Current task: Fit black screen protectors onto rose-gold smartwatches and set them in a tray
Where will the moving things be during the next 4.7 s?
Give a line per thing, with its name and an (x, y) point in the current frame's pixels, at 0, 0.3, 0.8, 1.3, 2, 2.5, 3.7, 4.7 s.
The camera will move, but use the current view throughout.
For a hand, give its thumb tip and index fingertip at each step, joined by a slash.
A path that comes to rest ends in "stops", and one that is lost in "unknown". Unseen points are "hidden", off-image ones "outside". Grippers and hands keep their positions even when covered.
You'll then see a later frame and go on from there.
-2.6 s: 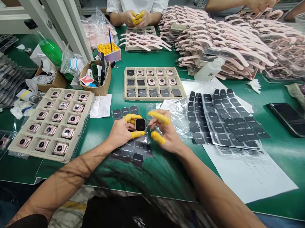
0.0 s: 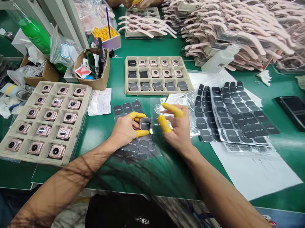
rose-gold smartwatch: (145, 124) (145, 122) (142, 73) stops
rose-gold smartwatch: (142, 63) (142, 63) (142, 63) (144, 85) (148, 125) (145, 119) (143, 115) (149, 124)
black screen protector: (145, 124) (145, 122) (142, 73) stops
left hand: (148, 134)/(145, 119) (152, 134)/(142, 116) (145, 77)/(138, 67) (146, 65)/(145, 65) (155, 135)/(151, 116) (154, 133)/(145, 114) (150, 127)/(143, 111) (150, 133)/(150, 120)
right hand: (153, 122)/(154, 112) (150, 125)/(146, 111) (137, 135)/(133, 125) (136, 134)/(132, 124) (150, 121)/(150, 118) (164, 112)/(165, 113) (144, 134)/(144, 132) (149, 124)/(154, 119)

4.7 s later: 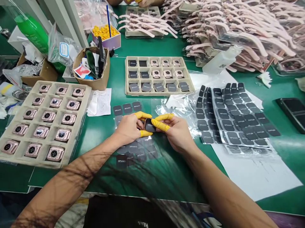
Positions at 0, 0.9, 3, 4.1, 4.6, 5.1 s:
rose-gold smartwatch: (150, 125) (147, 122) (143, 64) stops
rose-gold smartwatch: (156, 73) (156, 73) (148, 134) (141, 116) (138, 117) (142, 123)
black screen protector: (150, 125) (147, 122) (143, 64) stops
left hand: (151, 135)/(151, 121) (154, 134)/(148, 116) (160, 136)/(149, 131) (151, 131)/(142, 111) (147, 129)/(138, 113) (148, 133)/(146, 117)
right hand: (150, 126)/(155, 121) (152, 128)/(149, 117) (169, 130)/(164, 134) (152, 132)/(148, 124) (137, 151)/(124, 149) unknown

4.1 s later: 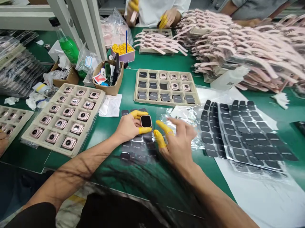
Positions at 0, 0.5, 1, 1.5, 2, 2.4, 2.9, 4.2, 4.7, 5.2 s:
rose-gold smartwatch: (146, 121) (143, 121) (147, 128) (150, 131) (151, 131) (150, 132) (151, 132) (152, 129) (163, 82) (164, 86)
black screen protector: hidden hidden hidden (152, 132) (151, 131) (150, 132) (151, 132) (151, 129) (163, 82) (164, 86)
left hand: (154, 135)/(148, 116) (150, 133)/(144, 118) (151, 137)/(150, 122) (152, 140)/(152, 126) (152, 140)/(153, 124) (151, 141)/(153, 128) (151, 142)/(153, 126) (158, 139)/(158, 127) (170, 85)/(164, 78) (164, 74)/(166, 73)
right hand: (155, 136)/(152, 128) (139, 152)/(127, 148) unknown

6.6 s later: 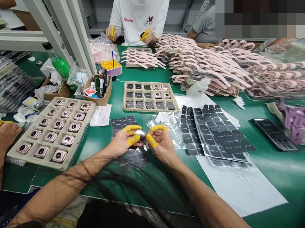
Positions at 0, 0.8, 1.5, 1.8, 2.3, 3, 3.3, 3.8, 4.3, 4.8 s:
rose-gold smartwatch: (140, 136) (137, 135) (133, 124) (128, 127) (132, 132) (139, 136) (139, 137) (139, 136) (138, 134) (151, 84)
black screen protector: hidden hidden hidden hidden (140, 156) (139, 134) (138, 135) (138, 134) (139, 134) (151, 84)
left hand: (146, 138)/(140, 130) (145, 146)/(138, 130) (141, 134)/(133, 121) (135, 132)/(128, 124) (139, 140)/(133, 128) (142, 146)/(141, 133) (142, 146)/(141, 133) (142, 146)/(140, 133) (142, 144)/(138, 130) (150, 95)/(146, 87)

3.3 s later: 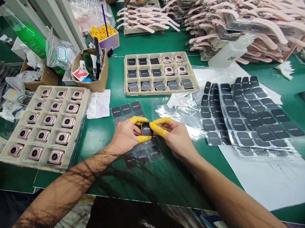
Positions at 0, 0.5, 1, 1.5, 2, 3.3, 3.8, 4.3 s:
rose-gold smartwatch: (146, 129) (146, 129) (145, 127) (157, 55) hidden (154, 60) stops
rose-gold smartwatch: (169, 71) (169, 71) (169, 71) (169, 71) (170, 66) (133, 122) (136, 122) (137, 125)
black screen protector: (147, 129) (147, 129) (145, 127) (157, 55) hidden (154, 60) stops
small white wiping cloth: (177, 100) (177, 100) (177, 100) (177, 100) (177, 100) (177, 100) (173, 100) (138, 123)
left hand: (150, 139)/(148, 123) (150, 139)/(147, 124) (151, 138)/(145, 120) (158, 71)/(152, 60) (165, 72)/(169, 70) (145, 124)/(134, 114) (146, 136)/(136, 118) (145, 138)/(139, 120)
right hand: (147, 129)/(151, 126) (147, 128)/(151, 126) (162, 114)/(161, 115) (137, 137)/(132, 131) unknown

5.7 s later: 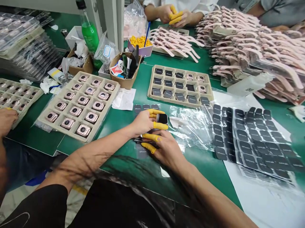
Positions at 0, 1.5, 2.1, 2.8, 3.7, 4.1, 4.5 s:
rose-gold smartwatch: (162, 118) (164, 129) (164, 129) hidden (191, 84) stops
rose-gold smartwatch: (190, 77) (190, 77) (190, 77) (190, 77) (196, 72) (171, 121) (162, 117)
black screen protector: hidden (168, 128) (164, 129) hidden (191, 84) stops
left hand: (170, 132)/(164, 114) (167, 138)/(168, 123) (166, 138)/(167, 124) unknown
right hand: (144, 142)/(141, 138) (171, 128)/(172, 125) (170, 127)/(172, 124) unknown

